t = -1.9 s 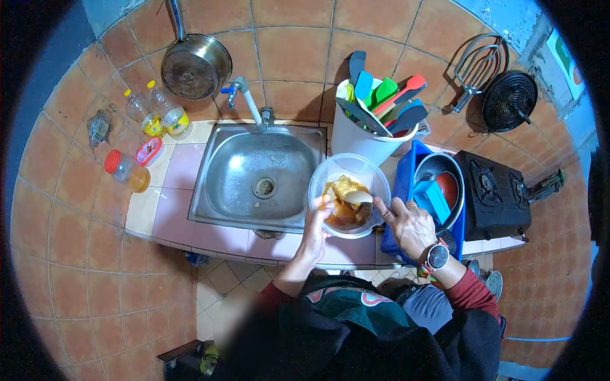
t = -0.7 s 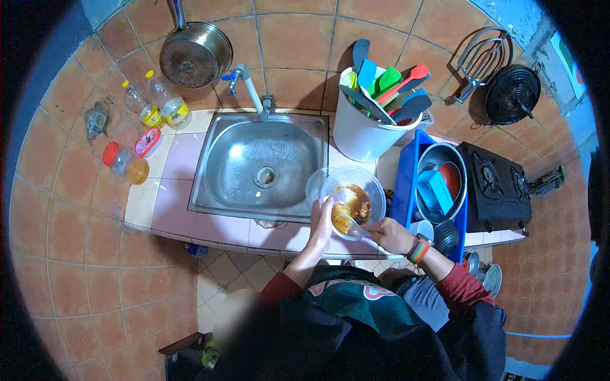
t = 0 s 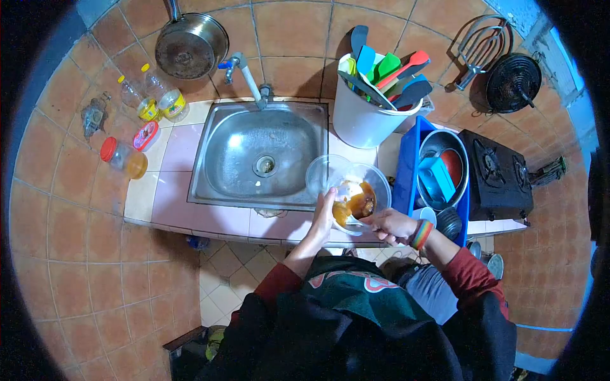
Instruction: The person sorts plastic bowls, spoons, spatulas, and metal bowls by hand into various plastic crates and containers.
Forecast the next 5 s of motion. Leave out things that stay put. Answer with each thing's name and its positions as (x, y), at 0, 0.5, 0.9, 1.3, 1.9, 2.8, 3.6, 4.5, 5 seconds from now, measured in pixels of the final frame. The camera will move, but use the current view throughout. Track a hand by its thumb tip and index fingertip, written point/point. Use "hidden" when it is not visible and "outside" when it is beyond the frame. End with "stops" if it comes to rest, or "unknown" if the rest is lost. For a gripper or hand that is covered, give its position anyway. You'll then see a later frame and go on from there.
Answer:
clear round plastic food container: (356, 198) (366, 209) (347, 197) (353, 204) (345, 197) (357, 191) (354, 187) (360, 194) (362, 192)
white plastic spoon: (356, 222) (353, 221) (350, 220) (353, 233) (354, 225) (360, 195) (361, 206) (375, 213) (383, 223)
left hand: (330, 188)/(336, 190) (347, 187)/(350, 200) (318, 180)/(331, 187) (324, 187)/(334, 191) (315, 191)/(321, 188) (326, 176)/(333, 171) (322, 173)/(331, 167) (318, 166)/(336, 167) (321, 166)/(337, 165)
right hand: (369, 224)/(357, 222) (363, 245)/(361, 232) (370, 233)/(363, 223) (369, 235)/(358, 238) (368, 230)/(356, 226) (389, 209)/(383, 197) (392, 219)/(380, 208) (412, 219)/(410, 214) (415, 218)/(412, 215)

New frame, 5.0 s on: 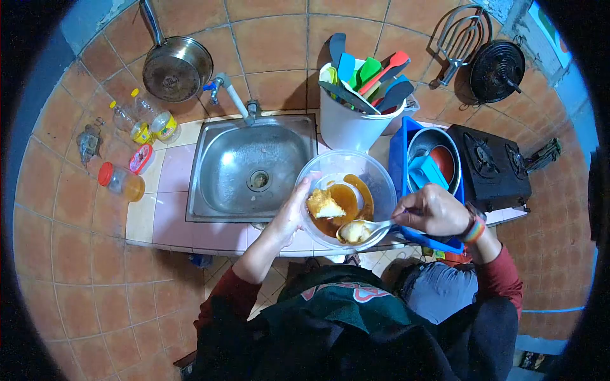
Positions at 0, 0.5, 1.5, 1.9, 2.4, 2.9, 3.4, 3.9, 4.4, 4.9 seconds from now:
clear round plastic food container: (345, 200) (383, 252) (370, 228) (379, 222) (351, 203) (389, 220) (442, 245) hidden hidden hidden
white plastic spoon: (370, 228) (452, 282) (376, 235) (371, 226) (346, 202) hidden hidden hidden hidden hidden
blue plastic tub: (428, 181) (428, 181) (428, 181) (428, 181) (420, 189) (424, 199) (444, 282) outside outside outside
black ribbed plastic bowl: (445, 219) (445, 219) (445, 219) (445, 219) (445, 219) (441, 232) (455, 327) outside outside hidden
black bowl with red interior: (441, 163) (441, 163) (441, 163) (441, 163) (441, 163) (454, 176) (489, 280) outside outside hidden
turquoise rectangular plastic box: (427, 173) (427, 173) (427, 173) (427, 173) (427, 173) (438, 187) (471, 282) outside outside outside
stacked steel mixing bowls: (434, 163) (434, 163) (434, 163) (434, 163) (434, 163) (445, 179) (484, 278) outside outside hidden
white plastic cup: (418, 218) (418, 218) (418, 218) (418, 218) (418, 218) (413, 218) (442, 305) outside outside outside
left hand: (305, 178)/(322, 175) (324, 206)/(349, 214) (327, 212)/(343, 212) (348, 222)/(343, 211) (325, 212)/(320, 211) (406, 184)/(404, 176) (448, 274)/(458, 262) outside/(463, 379) outside outside
right hand: (402, 220)/(399, 217) (485, 232)/(471, 230) (409, 228)/(404, 219) (420, 221)/(415, 204) (455, 236)/(462, 230) (447, 253)/(450, 247) (444, 347)/(447, 345) outside outside unknown

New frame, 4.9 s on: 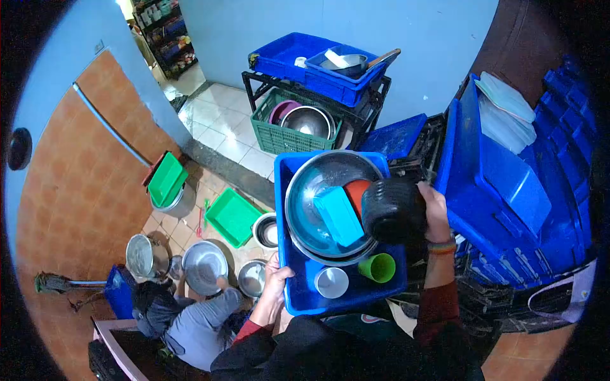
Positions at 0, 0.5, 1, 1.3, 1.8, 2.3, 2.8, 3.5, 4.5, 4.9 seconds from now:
blue plastic tub: (339, 233) (351, 126) (304, 93) (256, 90) (230, 86) (244, 57) (249, 50) (251, 53) (253, 52) (252, 58)
black ribbed plastic bowl: (393, 210) (366, 123) (328, 54) (319, 27) (308, 55) (285, 37) (280, 31) (280, 31) hidden hidden
black bowl with red interior: (358, 197) (329, 129) (308, 86) (259, 82) (233, 79) (250, 50) (253, 38) (293, 40) (290, 48) (290, 48)
turquoise rectangular plastic box: (338, 216) (329, 125) (291, 91) (243, 91) (219, 88) (238, 59) (243, 54) (257, 57) (309, 36) (324, 63)
stacked steel mixing bowls: (335, 207) (346, 111) (290, 83) (243, 85) (218, 84) (237, 55) (243, 45) (245, 51) (245, 50) (244, 57)
white plastic cup: (331, 283) (353, 165) (322, 111) (281, 99) (253, 90) (261, 54) (267, 51) (271, 52) (271, 51) (272, 58)
green plastic cup: (377, 268) (391, 162) (348, 106) (296, 95) (269, 86) (276, 54) (281, 49) (283, 52) (283, 52) (286, 58)
left hand: (293, 272)/(292, 257) (316, 159)/(314, 147) (283, 111)/(275, 103) (238, 105)/(230, 100) (210, 98)/(203, 96) (228, 63)/(223, 63) (234, 62)/(231, 61) (236, 59)/(233, 58) (237, 57)/(234, 56) (235, 63)/(232, 62)
right hand: (418, 184)/(410, 189) (350, 97)/(355, 101) (336, 37)/(330, 45) (333, 22)/(327, 22) (314, 54)/(311, 55) (288, 31)/(287, 30) (254, 32)/(254, 29) (297, 39)/(290, 33) (316, 27)/(314, 27) (326, 62)/(328, 61)

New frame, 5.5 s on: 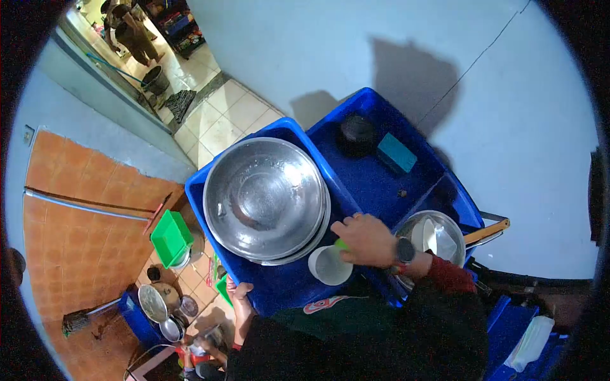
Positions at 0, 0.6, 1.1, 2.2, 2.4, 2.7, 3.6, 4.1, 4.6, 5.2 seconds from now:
blue plastic tub: (280, 217) (281, 216) (284, 218) (280, 221) (280, 218) (285, 219) (255, 199) (274, 191) (256, 196) (228, 199)
stacked steel mixing bowls: (266, 200) (263, 201) (262, 201) (271, 210) (277, 215) (296, 197) (453, 240) (447, 230) stops
white plastic cup: (330, 265) (307, 274) (282, 277) (289, 278) (287, 276) (286, 281) (254, 264) (278, 256) (396, 170) (373, 168)
green plastic cup: (342, 245) (347, 254) (387, 165) (381, 180) (381, 180) (381, 180) (381, 180) (381, 180) (381, 180) hidden
left hand: (250, 285)/(244, 274) (249, 280)/(244, 269) (244, 283)/(239, 271) (250, 283)/(244, 271) (250, 284)/(245, 272) (249, 283)/(242, 268) (213, 276)/(202, 250) (240, 261)/(231, 248) (227, 273)/(215, 253) (204, 282)/(187, 260)
right hand: (345, 252)/(341, 228) (360, 280)/(345, 240) (375, 178)/(392, 162) (299, 249)/(302, 245) (310, 220)/(315, 225) (375, 178)/(355, 182) (486, 260)/(478, 255) (356, 246)/(355, 218) (396, 203)/(413, 171) (370, 173)/(376, 152)

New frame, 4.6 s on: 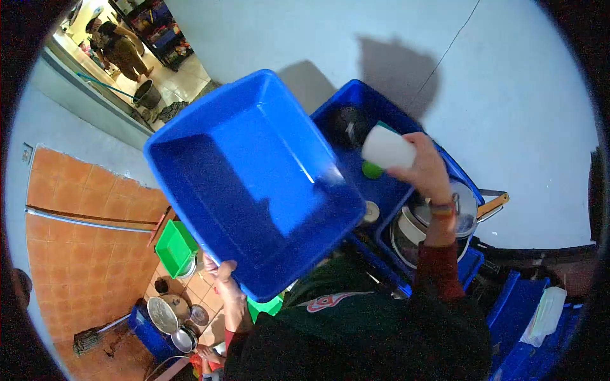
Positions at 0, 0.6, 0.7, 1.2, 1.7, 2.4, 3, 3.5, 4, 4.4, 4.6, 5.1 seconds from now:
blue plastic tub: (254, 186) (228, 193) (230, 191) (231, 174) (188, 223) (210, 270) (223, 267) (251, 263) (199, 232) (421, 169) (517, 284) outside
white plastic cup: (388, 150) (368, 155) (365, 144) (366, 153) stops
left hand: (232, 264)/(219, 245) (209, 276)/(191, 256) (210, 275)/(192, 254) (214, 256)/(202, 239) (192, 280)/(181, 262) (229, 288)/(231, 290) (238, 287)/(240, 289) (244, 306)/(250, 301) (197, 276)/(194, 267) (315, 260)/(319, 234) (449, 310)/(457, 286) outside
right hand: (391, 179)/(403, 148) (365, 160)/(368, 139) (361, 151)/(366, 130) (356, 174)/(361, 159) (279, 220)/(262, 211) (194, 268)/(193, 268) (207, 266)/(198, 265) (263, 284)/(253, 279) (302, 282)/(298, 273) (426, 341)/(438, 337) outside unknown

